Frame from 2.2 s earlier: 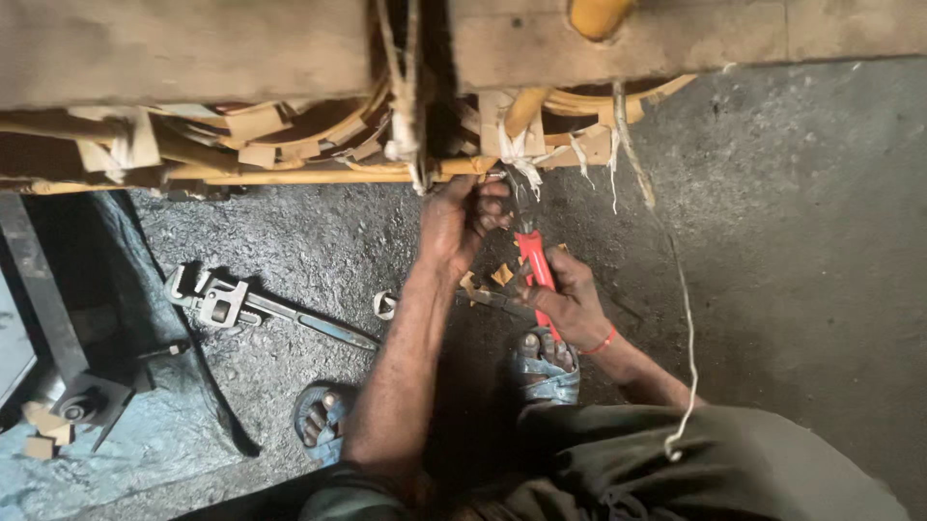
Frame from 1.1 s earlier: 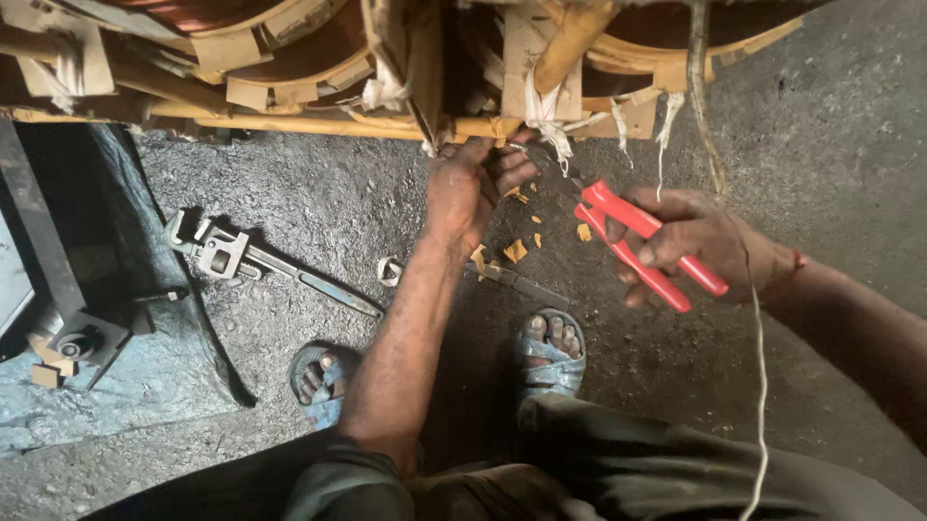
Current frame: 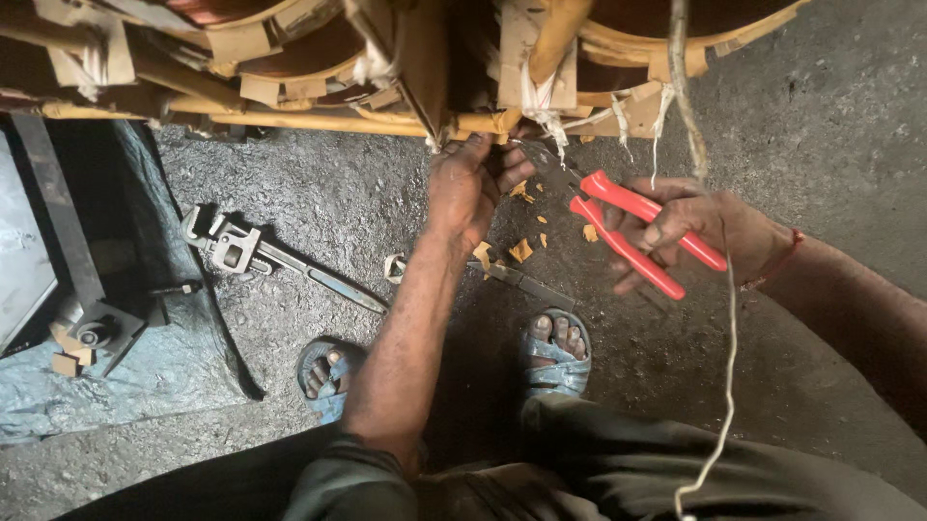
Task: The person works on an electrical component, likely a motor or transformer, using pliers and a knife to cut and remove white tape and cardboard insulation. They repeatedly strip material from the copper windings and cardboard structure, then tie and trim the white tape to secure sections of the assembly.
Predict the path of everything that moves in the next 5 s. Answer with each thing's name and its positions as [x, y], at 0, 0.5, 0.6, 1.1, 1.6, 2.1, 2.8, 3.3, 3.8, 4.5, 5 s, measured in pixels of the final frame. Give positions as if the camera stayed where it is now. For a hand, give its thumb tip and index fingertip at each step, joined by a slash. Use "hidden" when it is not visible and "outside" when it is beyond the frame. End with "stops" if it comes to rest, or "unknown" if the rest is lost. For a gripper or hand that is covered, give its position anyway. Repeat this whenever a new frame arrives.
red-handled pliers: [611, 210] [584, 233] [587, 220] [599, 219] [613, 211] [563, 297] [540, 317] stops
thin silver binding wire: [517, 143] [510, 143] [504, 142] [502, 140] [506, 143] [509, 147] [495, 135] [498, 137] [494, 140] [500, 131] [491, 138]
left hand: [482, 131]/[504, 130] [470, 131]/[489, 125] [460, 134]/[474, 126] [486, 137]/[484, 125] [482, 137]/[482, 125] [494, 161]/[489, 147] [493, 146]/[488, 134] [489, 145]/[493, 137] [492, 148]/[496, 137] [503, 139]/[503, 135] [485, 131]/[490, 129]
right hand: [650, 237]/[610, 231] [599, 275]/[576, 250] [607, 265]/[588, 246] [622, 264]/[596, 249] [639, 247]/[628, 247] [594, 348]/[580, 317] [501, 141]/[488, 125] [514, 137]/[504, 128] [502, 141]/[500, 125] [500, 135]/[491, 127] [508, 144]/[492, 131]

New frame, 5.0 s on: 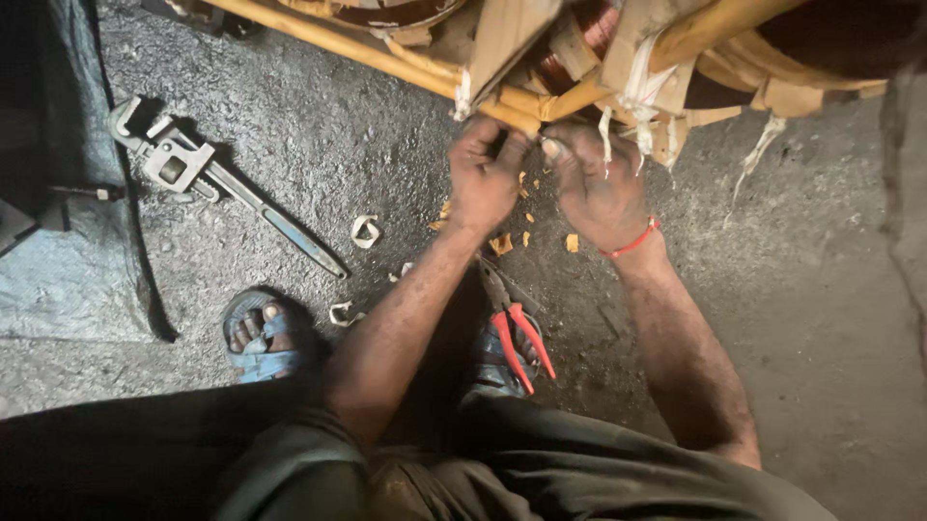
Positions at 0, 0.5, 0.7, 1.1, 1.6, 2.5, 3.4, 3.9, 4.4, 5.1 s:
thin silver binding wire: [539, 139] [545, 131] [543, 138] [548, 136] [544, 131] [547, 132] [553, 136] stops
left hand: [528, 129]/[534, 129] [523, 138]/[528, 118] [526, 115]/[531, 108] [525, 115]/[530, 117] [520, 111]/[538, 126] [541, 137]/[537, 126] [542, 120]/[539, 107] [540, 144]/[541, 126] [532, 142]/[536, 110] [535, 124]/[532, 114]
right hand: [559, 153]/[555, 136] [570, 141]/[560, 126] [560, 146]/[557, 132] [561, 148]/[556, 126] [563, 144]/[549, 125] [562, 135]/[558, 122] [568, 146]/[565, 134] [571, 142]/[562, 137] stops

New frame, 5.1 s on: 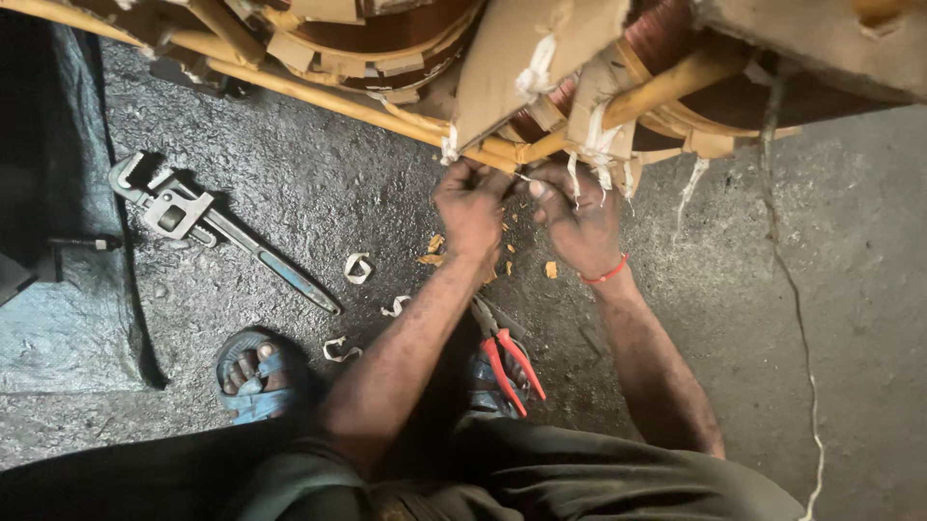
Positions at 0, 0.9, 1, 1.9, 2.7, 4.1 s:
left hand: [505, 167]/[502, 158] [507, 177]/[506, 169] [507, 171]/[505, 171] [510, 188]/[509, 169] [510, 182]/[508, 173] [500, 165]/[493, 165]

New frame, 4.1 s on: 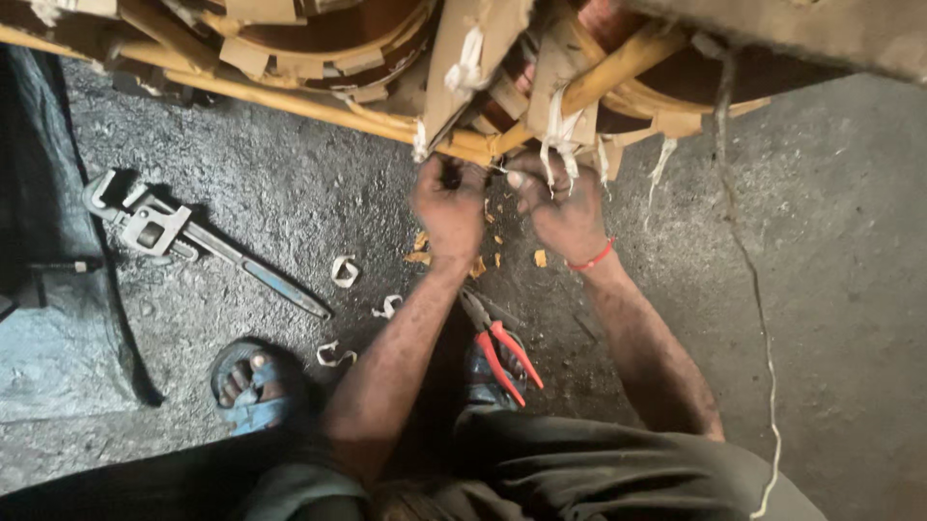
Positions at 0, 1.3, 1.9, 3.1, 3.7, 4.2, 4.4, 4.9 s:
left hand: [474, 164]/[467, 165] [480, 156]/[470, 162] [492, 162]/[491, 155] [483, 168]/[466, 159] [479, 172]/[465, 155] [496, 185]/[467, 163] [485, 185]/[477, 175] [494, 159]/[471, 151]

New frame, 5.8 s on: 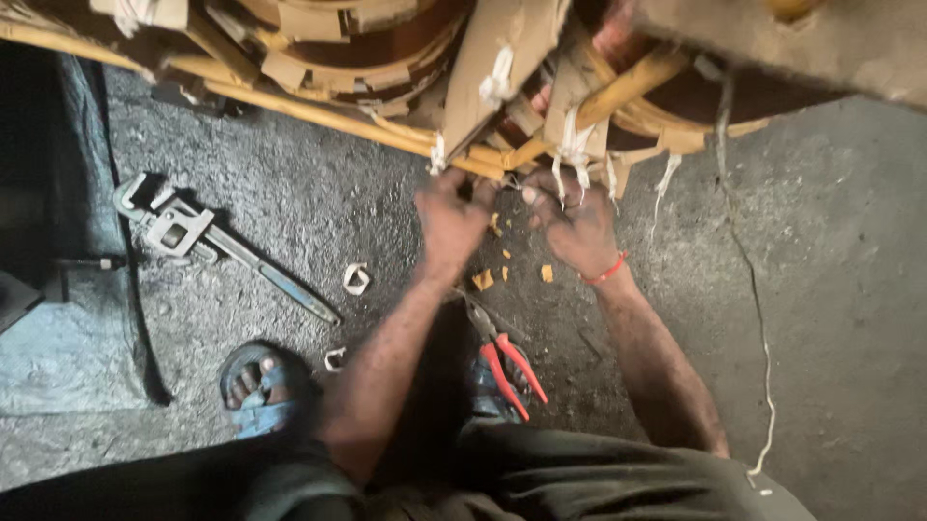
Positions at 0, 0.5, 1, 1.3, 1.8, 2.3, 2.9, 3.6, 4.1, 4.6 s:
red-handled pliers: [500, 353] [500, 353] [500, 353] [500, 353] [500, 353] [500, 353] [485, 362] [444, 379] [447, 389] [447, 389]
dark-handled knife: hidden hidden hidden hidden hidden hidden [477, 301] [477, 301] [493, 288] [511, 274]
thin silver binding wire: [514, 182] [513, 188] [515, 197] [520, 229] hidden hidden hidden [340, 341] hidden hidden
left hand: [493, 177]/[480, 183] [495, 200]/[485, 177] [506, 185]/[493, 167] [514, 238]/[516, 224] [457, 316]/[473, 303] [323, 310]/[306, 302] [303, 339]/[303, 336] [326, 347]/[332, 342] [357, 245]/[350, 249] [460, 118]/[459, 113]
right hand: [528, 193]/[525, 187] [527, 197]/[520, 191] [528, 205]/[525, 191] [531, 230]/[526, 216] [564, 268]/[556, 249] [520, 338]/[528, 314] [487, 360]/[483, 338] [453, 383]/[453, 351] [493, 330]/[492, 298] [539, 311]/[532, 279]

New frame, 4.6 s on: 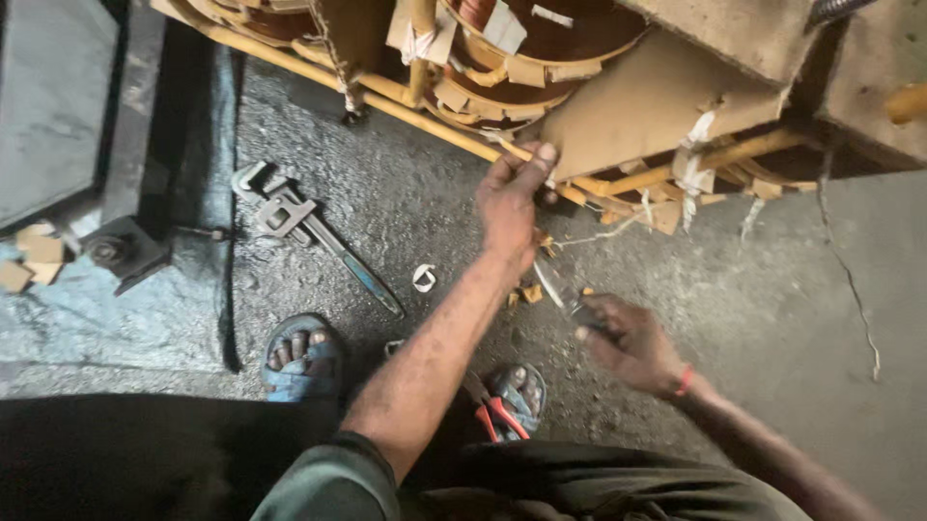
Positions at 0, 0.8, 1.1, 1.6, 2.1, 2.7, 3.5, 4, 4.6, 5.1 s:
dark-handled knife: [568, 301] [586, 245] [585, 226] [567, 227] [558, 223] [562, 223] [560, 217] [554, 182] [579, 226] [590, 221]
left hand: [546, 155]/[544, 150] [527, 161]/[553, 166] [529, 159]/[548, 167] [523, 154]/[546, 162] [519, 157]/[543, 162] [515, 158]/[542, 159] [510, 156]/[540, 159] [495, 150]/[542, 158] [485, 161]/[543, 165] [498, 168]/[540, 156]
right hand: [593, 338]/[586, 308] [589, 294]/[591, 245] [595, 264]/[584, 228] [577, 274]/[577, 226] [568, 269]/[561, 225] [575, 269]/[564, 219] [579, 259]/[560, 211] [606, 209]/[563, 183] [594, 267]/[582, 226] [608, 250]/[602, 205]

